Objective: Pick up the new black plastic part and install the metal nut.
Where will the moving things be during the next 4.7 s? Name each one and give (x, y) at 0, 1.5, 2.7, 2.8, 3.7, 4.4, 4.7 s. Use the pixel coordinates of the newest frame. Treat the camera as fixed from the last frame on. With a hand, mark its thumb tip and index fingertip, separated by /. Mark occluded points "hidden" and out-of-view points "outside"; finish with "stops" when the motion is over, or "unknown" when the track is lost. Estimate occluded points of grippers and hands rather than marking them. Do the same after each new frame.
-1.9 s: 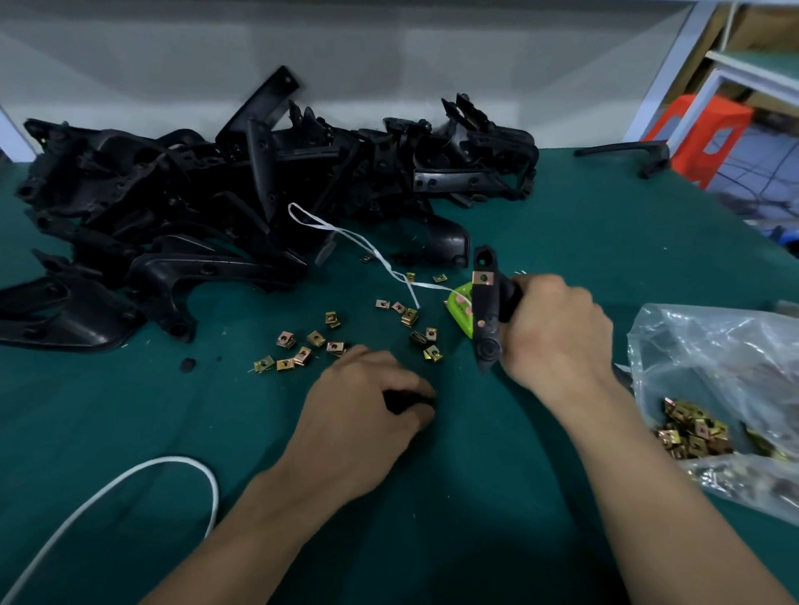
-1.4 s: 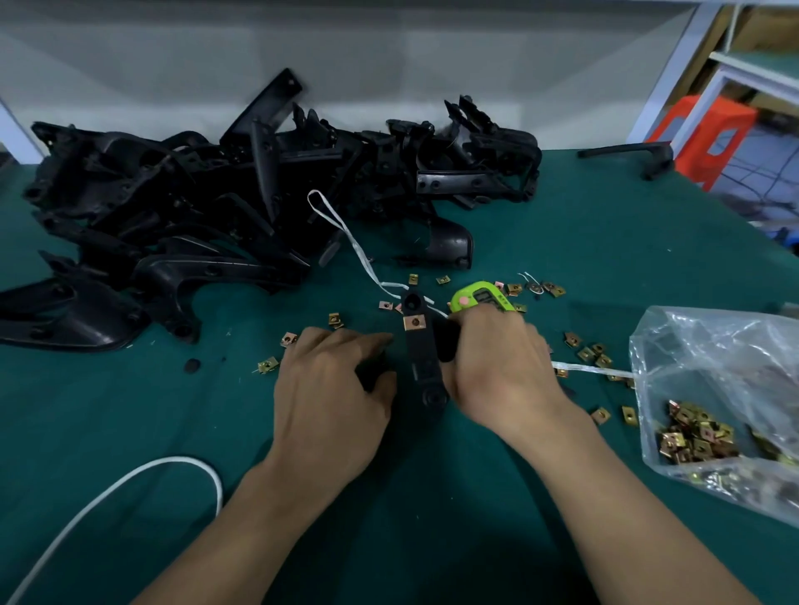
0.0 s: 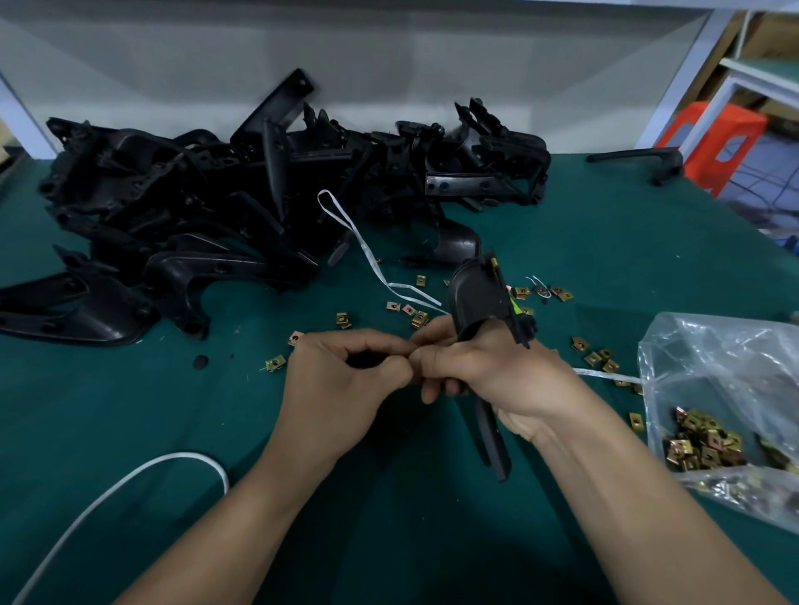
black plastic part: (481, 306) (482, 303) (460, 352) (454, 349) (447, 343) (444, 350) (440, 354)
brass clip nut: (411, 361) (408, 357) (379, 334) (394, 350) (427, 368) (433, 375) (433, 379)
left hand: (406, 369)/(423, 347) (402, 361)/(411, 349) (374, 322)/(370, 361) (390, 337)/(385, 374) (419, 348)/(420, 390) (430, 358)/(430, 395) (432, 360)/(427, 407)
right hand: (413, 360)/(411, 352) (406, 366)/(406, 340) (453, 356)/(463, 355) (457, 351)/(469, 347) (470, 350)/(473, 336) (488, 337)/(480, 333) (495, 342)/(476, 341)

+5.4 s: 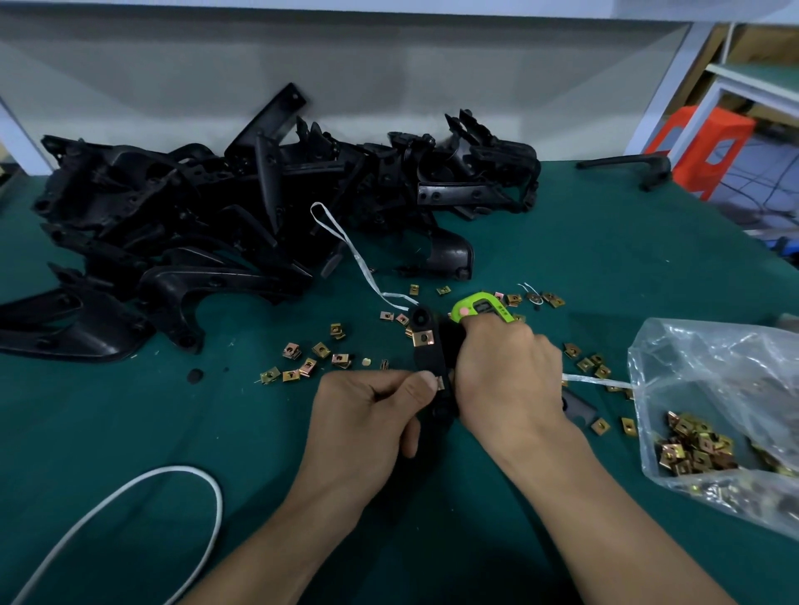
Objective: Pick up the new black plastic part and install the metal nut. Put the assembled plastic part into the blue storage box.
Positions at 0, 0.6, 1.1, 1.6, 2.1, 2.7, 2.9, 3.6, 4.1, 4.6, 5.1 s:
black plastic part: (433, 363) (434, 355) (486, 309) outside outside hidden hidden hidden hidden hidden hidden
black plastic part: (442, 252) (442, 252) (442, 252) (442, 252) (442, 252) (442, 252) (442, 252) (433, 261) (404, 345) (391, 381) (379, 378)
left hand: (431, 368)/(420, 431) (431, 370)/(416, 317) (464, 336)/(479, 255) outside outside (467, 231)/(476, 224) (340, 273)/(368, 253) (321, 335)/(320, 320) (297, 321)/(321, 327) (308, 333)/(315, 321) (273, 329)/(298, 327)
right hand: (489, 347)/(466, 344) (459, 363)/(454, 348) (488, 341)/(503, 331) outside outside (566, 250)/(546, 243) (437, 250)/(441, 213) (422, 255)/(432, 231) (391, 290)/(402, 306) (407, 308)/(400, 327) (379, 364)/(351, 331)

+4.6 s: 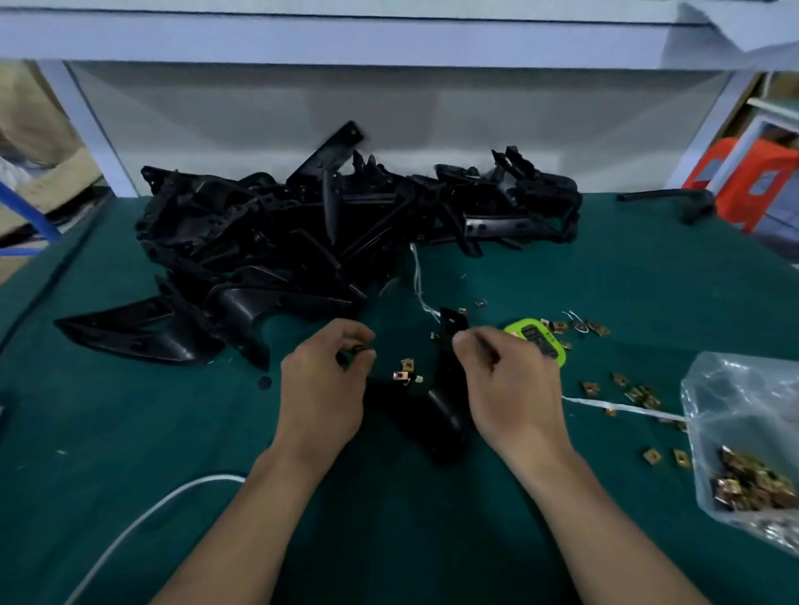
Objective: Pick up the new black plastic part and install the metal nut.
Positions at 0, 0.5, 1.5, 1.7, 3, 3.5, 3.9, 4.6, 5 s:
black plastic part: (443, 399) (431, 395) (466, 375) (492, 357) (523, 352) (478, 392) (478, 394) (472, 399) (470, 399)
left hand: (369, 349)/(377, 339) (338, 343)/(362, 343) (389, 360)/(402, 348) (371, 353)/(394, 346) (449, 385)/(442, 369) (447, 375)/(456, 399) (447, 372)/(454, 394) (441, 369)/(445, 397) (444, 370)/(446, 401)
right hand: (464, 331)/(455, 348) (434, 382)/(410, 350) (472, 389)/(470, 355) (499, 369)/(504, 345) (493, 367)/(500, 366) (519, 377)/(489, 347) (517, 379)/(484, 350) (509, 382)/(482, 357) (508, 387)/(481, 354)

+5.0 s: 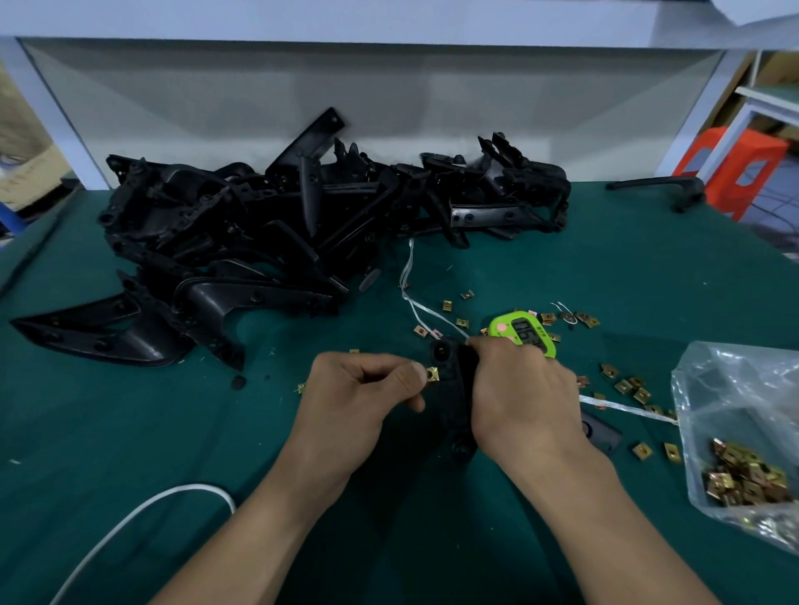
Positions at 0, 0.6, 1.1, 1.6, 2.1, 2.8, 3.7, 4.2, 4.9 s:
black plastic part: (456, 394) (447, 398) (474, 368) (471, 368) (465, 371) (464, 373) (454, 380) stops
brass clip nut: (432, 374) (440, 375) (469, 343) (465, 343) (459, 345) (458, 346) (446, 355) stops
brass clip nut: hidden hidden hidden hidden hidden (382, 409) (429, 401) (436, 406) (432, 401)
left hand: (424, 364)/(425, 398) (431, 366)/(428, 407) (417, 315)/(430, 314) (410, 309)/(424, 300) (370, 431)/(384, 427) (377, 412)/(392, 406) (419, 393)/(430, 396) (429, 380)/(436, 409) (420, 378)/(433, 404)
right hand: (494, 381)/(465, 347) (475, 388)/(462, 365) (511, 371)/(489, 347) (498, 380)/(489, 353) (487, 381)/(477, 354) (484, 381)/(474, 358) (481, 380)/(460, 353) (486, 376)/(462, 349) (489, 378)/(465, 356)

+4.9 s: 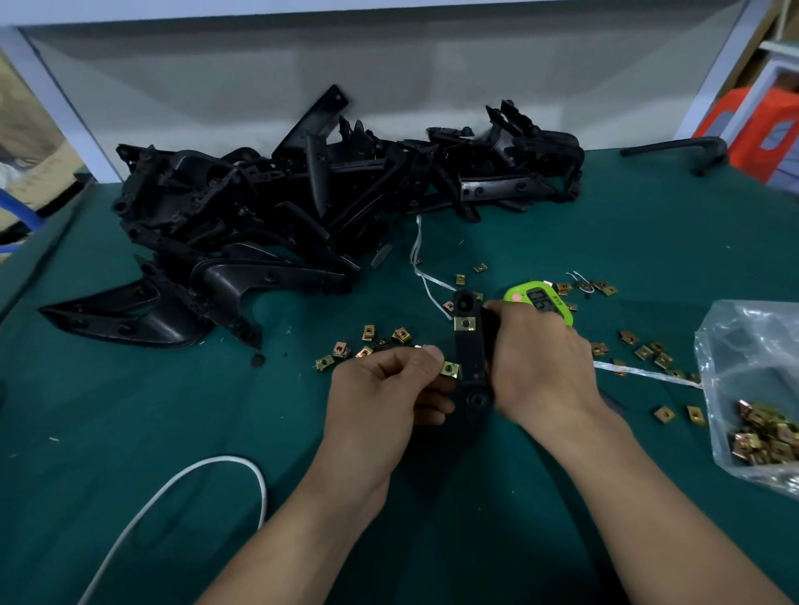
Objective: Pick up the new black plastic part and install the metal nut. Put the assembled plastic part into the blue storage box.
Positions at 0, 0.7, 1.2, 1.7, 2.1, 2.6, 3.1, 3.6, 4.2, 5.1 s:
black plastic part: (473, 349) (478, 348) (472, 354) (462, 358) (467, 352) (460, 351) (525, 301) outside hidden hidden
brass clip nut: (466, 324) (469, 322) (462, 330) (450, 337) (458, 327) (454, 332) (471, 259) outside hidden hidden
brass clip nut: (449, 369) (453, 366) (459, 379) (465, 378) (470, 376) hidden hidden hidden hidden hidden
left hand: (436, 348)/(450, 372) (439, 348)/(454, 373) (449, 365)/(456, 381) (462, 372)/(465, 398) (468, 377)/(473, 397) (485, 372)/(484, 315) (480, 288)/(478, 245) outside outside (333, 214)/(346, 171)
right hand: (506, 348)/(480, 327) (502, 348)/(483, 330) (504, 345)/(480, 325) (476, 364)/(468, 331) (482, 357)/(467, 325) (480, 355)/(473, 339) (525, 342)/(528, 334) outside outside (470, 222)/(475, 186)

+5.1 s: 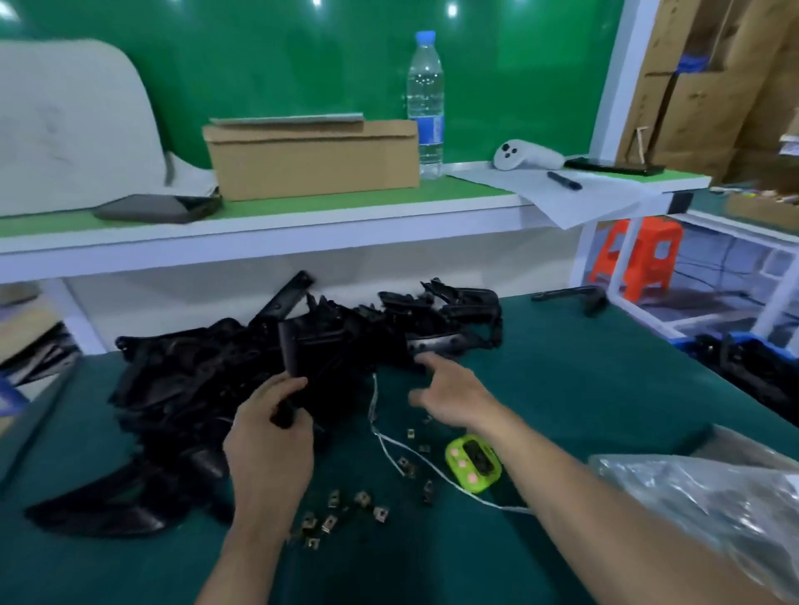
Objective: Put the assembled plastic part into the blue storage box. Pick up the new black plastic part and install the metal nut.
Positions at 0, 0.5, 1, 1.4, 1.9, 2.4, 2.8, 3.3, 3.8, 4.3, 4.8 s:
black plastic part: hidden (298, 409) (344, 384) (372, 428) (487, 453) (507, 447) (498, 452) (443, 494) (419, 522) (422, 526) (429, 514)
left hand: (301, 407)/(310, 378) (284, 445)/(277, 401) (300, 452)/(303, 417) (332, 431)/(343, 420) (434, 451)/(448, 435) (483, 413)/(486, 423) (491, 427)/(493, 432) (390, 476)/(401, 479) (391, 507)/(409, 495) (408, 515)/(415, 507) (413, 509)/(425, 498)
right hand: (410, 393)/(413, 358) (308, 426)/(300, 384) (377, 403)/(366, 355) (407, 466)/(381, 419) (480, 459)/(505, 462) (508, 459)/(521, 452) (503, 468)/(513, 455) (439, 494)/(453, 475) (427, 533)/(414, 497) (426, 528)/(416, 484) (433, 518)/(423, 490)

